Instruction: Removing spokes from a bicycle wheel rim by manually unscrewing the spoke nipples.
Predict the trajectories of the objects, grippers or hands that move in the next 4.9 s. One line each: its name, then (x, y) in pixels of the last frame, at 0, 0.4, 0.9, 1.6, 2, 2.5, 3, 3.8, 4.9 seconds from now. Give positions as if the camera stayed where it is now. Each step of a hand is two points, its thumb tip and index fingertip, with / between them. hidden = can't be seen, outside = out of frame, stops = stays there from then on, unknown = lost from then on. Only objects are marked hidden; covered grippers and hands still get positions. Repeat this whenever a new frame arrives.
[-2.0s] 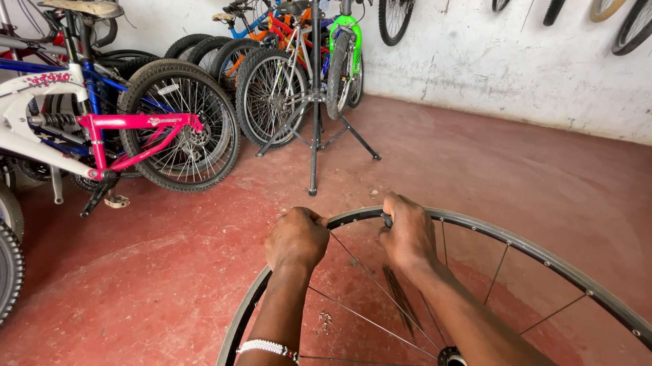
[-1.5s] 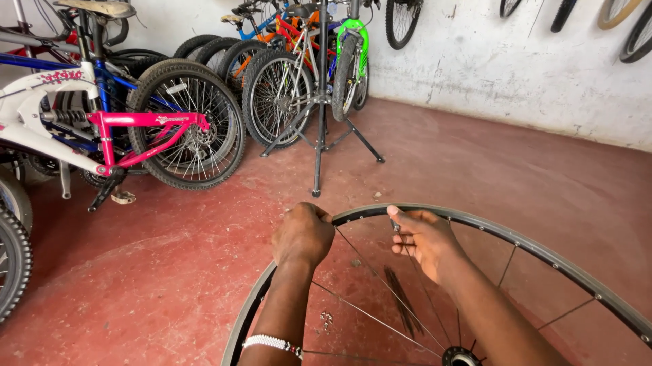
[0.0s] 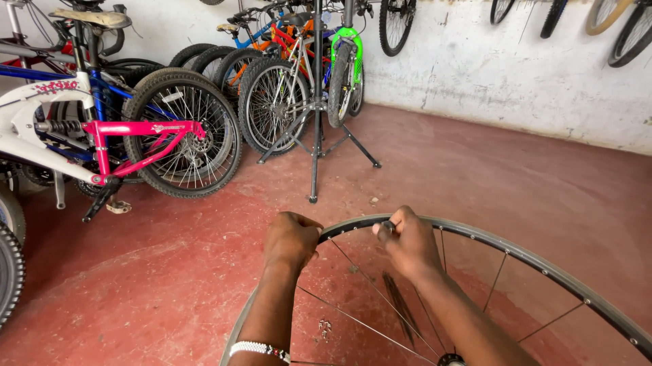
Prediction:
bicycle wheel without tire: (451, 362) (451, 364) outside (450, 358) (449, 360) (450, 365) (451, 365) outside outside
small round spoke wrench: (386, 229) (392, 222) (340, 236) (341, 239) (338, 245) stops
left hand: (311, 237)/(317, 231) (313, 233)/(318, 231) (316, 227)/(322, 227) (315, 228)/(324, 228) (314, 231)/(316, 232) (312, 235)/(321, 234) (313, 235)/(325, 233) (320, 232)/(326, 231) (321, 235)/(324, 249)
right hand: (378, 232)/(391, 233) (386, 223)/(393, 226) (341, 224)/(342, 225) (346, 214)/(339, 238) (345, 234)/(336, 248) (334, 242)/(335, 247) (341, 234)/(343, 238) (341, 236)/(341, 249) (340, 237)/(337, 253)

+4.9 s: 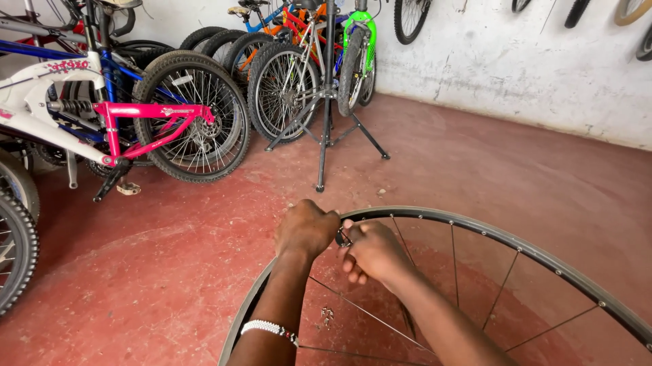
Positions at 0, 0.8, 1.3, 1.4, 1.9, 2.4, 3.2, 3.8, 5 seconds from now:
bicycle wheel without tire: (452, 365) outside outside outside outside (455, 365) stops
left hand: (330, 223)/(332, 237) (324, 226)/(324, 234) (329, 234)/(333, 240) (332, 229)/(335, 238) (346, 222)/(329, 231) (321, 224)/(320, 235) (328, 228)/(333, 224) (322, 225)/(330, 232) (323, 224)/(335, 233)
right hand: (349, 226)/(345, 242) (349, 249)/(357, 238) (352, 228)/(350, 249) (351, 237)/(356, 234) (348, 233)/(346, 244) (349, 234)/(353, 232) (350, 231)/(353, 234) (358, 224)/(349, 236) (354, 213)/(350, 234)

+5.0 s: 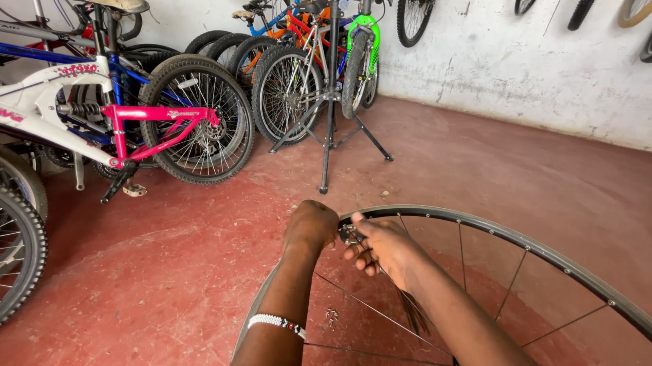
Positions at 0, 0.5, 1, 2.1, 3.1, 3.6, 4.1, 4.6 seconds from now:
right hand: (356, 214)/(352, 235) (350, 227)/(352, 241) (363, 211)/(358, 230) (365, 218)/(361, 233) (352, 232)/(348, 240) (344, 247)/(352, 233) (350, 230)/(356, 231) (344, 240)/(357, 237)

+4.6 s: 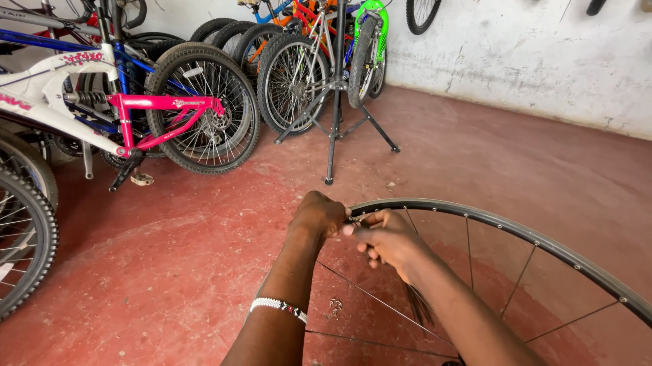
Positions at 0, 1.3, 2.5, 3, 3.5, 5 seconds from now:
bicycle wheel without tire: (464, 359) outside (468, 350) (478, 344) (468, 347) (469, 356)
small round spoke wrench: (354, 225) (356, 226) (380, 234) (447, 217) (421, 201) (399, 219)
left hand: (335, 218)/(342, 221) (338, 215)/(344, 220) (339, 212)/(346, 213) (337, 212)/(331, 215) (345, 208)/(350, 206) (355, 216)/(362, 211)
right hand: (350, 229)/(363, 226) (367, 220)/(362, 233) (378, 221)/(380, 230) (457, 210)/(446, 210) (411, 203)/(409, 216) (408, 205)/(403, 215)

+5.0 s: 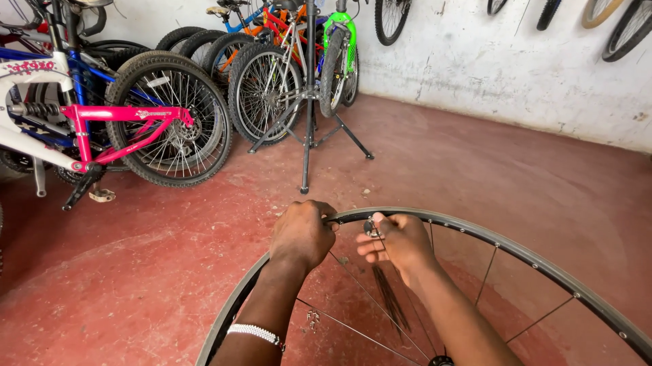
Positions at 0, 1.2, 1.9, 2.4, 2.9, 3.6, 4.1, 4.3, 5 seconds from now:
right hand: (381, 214)/(376, 224) (363, 235)/(372, 236) (378, 220)/(373, 230) (364, 242)/(385, 227) (370, 233)/(378, 234) (382, 215)/(375, 230) (366, 234)/(387, 230) (376, 215)/(373, 237) (369, 227)/(372, 237)

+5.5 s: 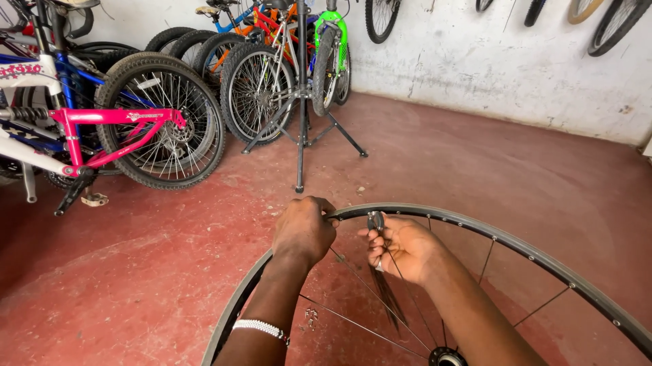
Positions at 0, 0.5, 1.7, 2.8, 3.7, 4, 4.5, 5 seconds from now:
right hand: (382, 212)/(373, 228) (362, 224)/(375, 223) (354, 211)/(369, 224) (370, 209)/(376, 219) (355, 219)/(368, 227) (370, 227)/(380, 228) (378, 204)/(377, 227) (382, 207)/(371, 227)

